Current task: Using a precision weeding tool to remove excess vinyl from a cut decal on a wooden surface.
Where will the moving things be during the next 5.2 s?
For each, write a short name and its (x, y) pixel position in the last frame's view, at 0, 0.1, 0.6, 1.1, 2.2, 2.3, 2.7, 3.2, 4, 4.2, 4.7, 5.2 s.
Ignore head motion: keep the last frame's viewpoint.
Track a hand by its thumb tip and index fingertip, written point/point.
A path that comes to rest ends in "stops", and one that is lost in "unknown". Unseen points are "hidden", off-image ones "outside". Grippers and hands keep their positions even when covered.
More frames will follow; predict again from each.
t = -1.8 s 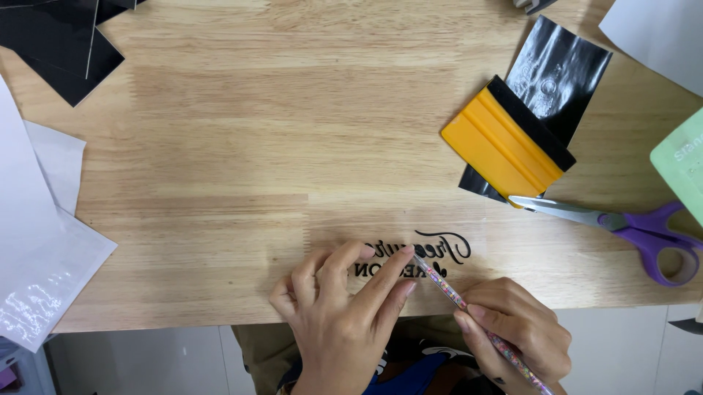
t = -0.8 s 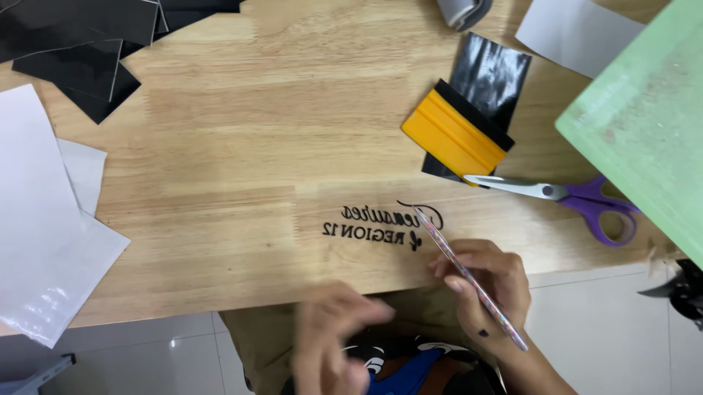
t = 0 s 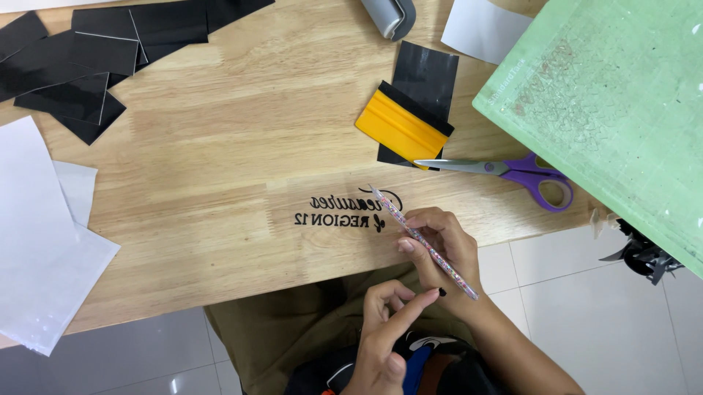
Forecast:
glittery weeding pen: (424, 242) (425, 242) (423, 242) (464, 228) (403, 265) stops
left hand: (390, 361)/(432, 290) (418, 377)/(431, 291) (454, 355)/(443, 299) (378, 285)/(360, 253) (359, 277)/(352, 249) (360, 276)/(354, 249) (354, 276)/(350, 249) stops
right hand: (403, 241)/(411, 228) (403, 239)/(412, 228) (403, 240)/(412, 227) (456, 226)/(456, 219) (382, 257)/(390, 255) (382, 257)/(391, 254) (383, 256)/(392, 254) (385, 257)/(394, 255) (385, 254)/(393, 253) stops

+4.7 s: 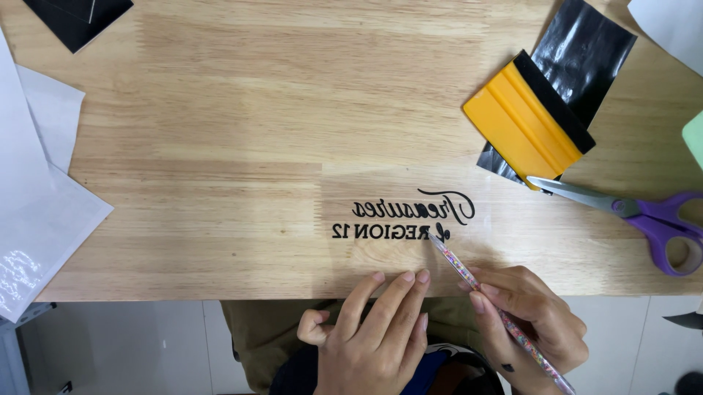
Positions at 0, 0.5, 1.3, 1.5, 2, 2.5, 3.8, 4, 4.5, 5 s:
glittery weeding pen: (501, 314) (499, 315) (501, 314) (503, 314) (503, 315) (511, 314) (509, 309) (508, 309) (506, 311) (520, 307)
left hand: (416, 312)/(422, 275) (417, 313)/(423, 276) (414, 312)/(423, 275) (416, 313)/(422, 275) (415, 313)/(416, 284) (398, 252)/(409, 258) (412, 235)/(434, 236) (405, 238)/(431, 237) (412, 239)/(418, 242) (444, 347)/(451, 343)
right hand: (472, 292)/(483, 297) (471, 292)/(481, 297) (469, 291)/(480, 293) (471, 294)/(482, 293) (476, 300)/(488, 297) (489, 309)/(505, 300) (484, 302)/(499, 296) (482, 301)/(499, 294) (480, 305)/(497, 298) (493, 299)/(506, 291)

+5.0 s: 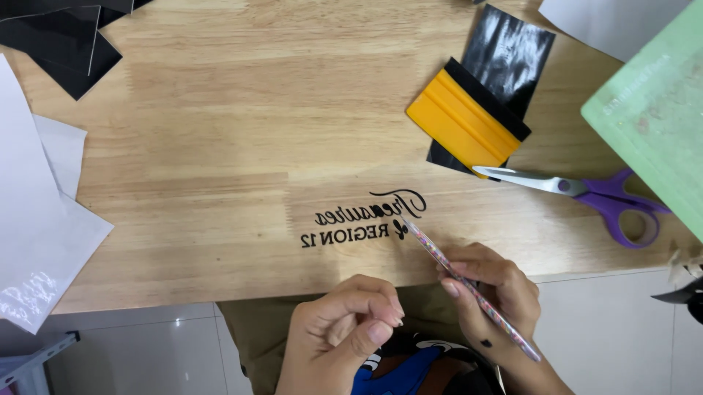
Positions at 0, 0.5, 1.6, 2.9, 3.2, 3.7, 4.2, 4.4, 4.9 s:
left hand: (387, 324)/(397, 321) (455, 365)/(465, 364) (476, 351)/(490, 345) outside outside outside outside outside/(496, 378) (478, 360)/(482, 336)

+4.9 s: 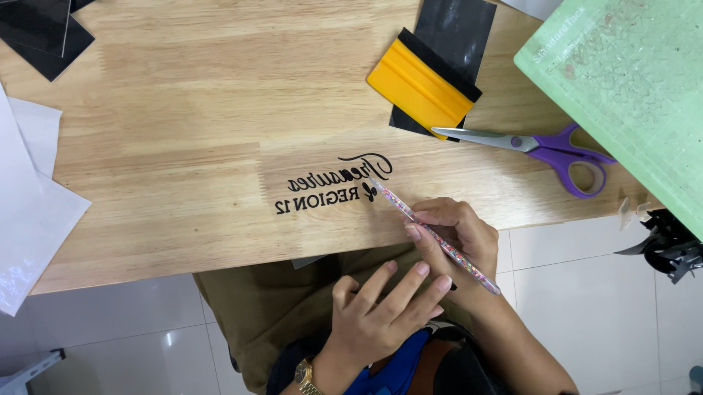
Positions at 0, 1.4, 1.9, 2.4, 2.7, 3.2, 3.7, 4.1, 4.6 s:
left hand: (444, 308)/(444, 280) (408, 311)/(418, 304) (404, 314)/(410, 313) (402, 335)/(406, 324) (400, 322)/(414, 325) (407, 338)/(412, 325) (418, 343)/(418, 330) (435, 312)/(435, 300) (450, 318)/(441, 279)

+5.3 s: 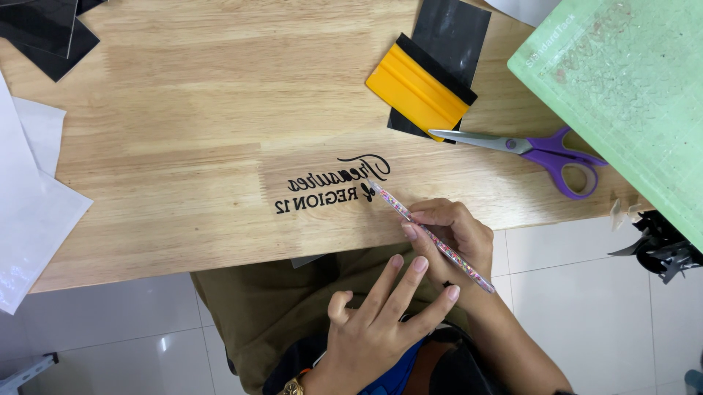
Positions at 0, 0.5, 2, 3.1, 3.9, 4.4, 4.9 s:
glittery weeding pen: (432, 237) (431, 236) (450, 237) (391, 229) stops
left hand: (440, 304)/(454, 284) (419, 320)/(442, 310) (343, 234)/(336, 243) (313, 206)/(325, 207) (318, 208)/(330, 207) stops
right hand: (406, 225)/(417, 223) (405, 225)/(418, 222) (428, 235)/(446, 233) (379, 233)/(389, 226) stops

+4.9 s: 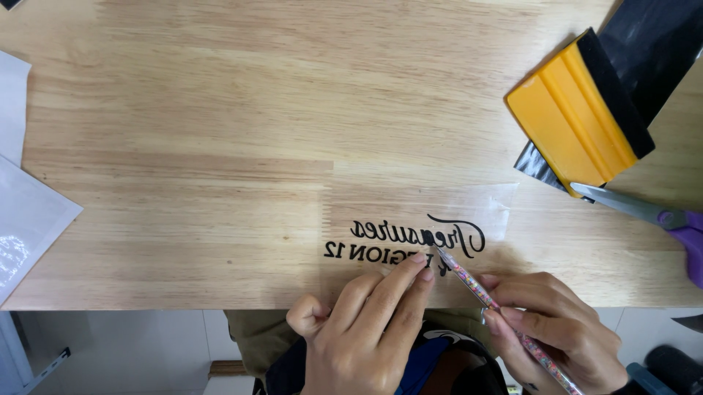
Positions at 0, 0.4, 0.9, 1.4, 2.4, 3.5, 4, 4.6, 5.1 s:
glittery weeding pen: (509, 320) (506, 321) (508, 321) (508, 322) (525, 334) (531, 327) (527, 327) (541, 324) (570, 346)
clear sheet with black vinyl lettering: (402, 244) (402, 244) (402, 244) (402, 244) (402, 244) (402, 244) (412, 243) (430, 262) (449, 284)
left hand: (415, 282)/(430, 272) (417, 280)/(429, 275) (413, 279)/(428, 276) (414, 280)/(429, 275) (432, 280)/(441, 275) (426, 266)/(446, 243) (410, 272)/(447, 239) (434, 309)/(433, 282) outside
right hand: (484, 315)/(506, 317) (480, 316)/(501, 315) (484, 314)/(501, 315) (484, 318)/(503, 316) (485, 312)/(509, 319) (484, 309)/(517, 313) (481, 317)/(515, 316) (510, 320)/(535, 309) (534, 332)/(558, 327)

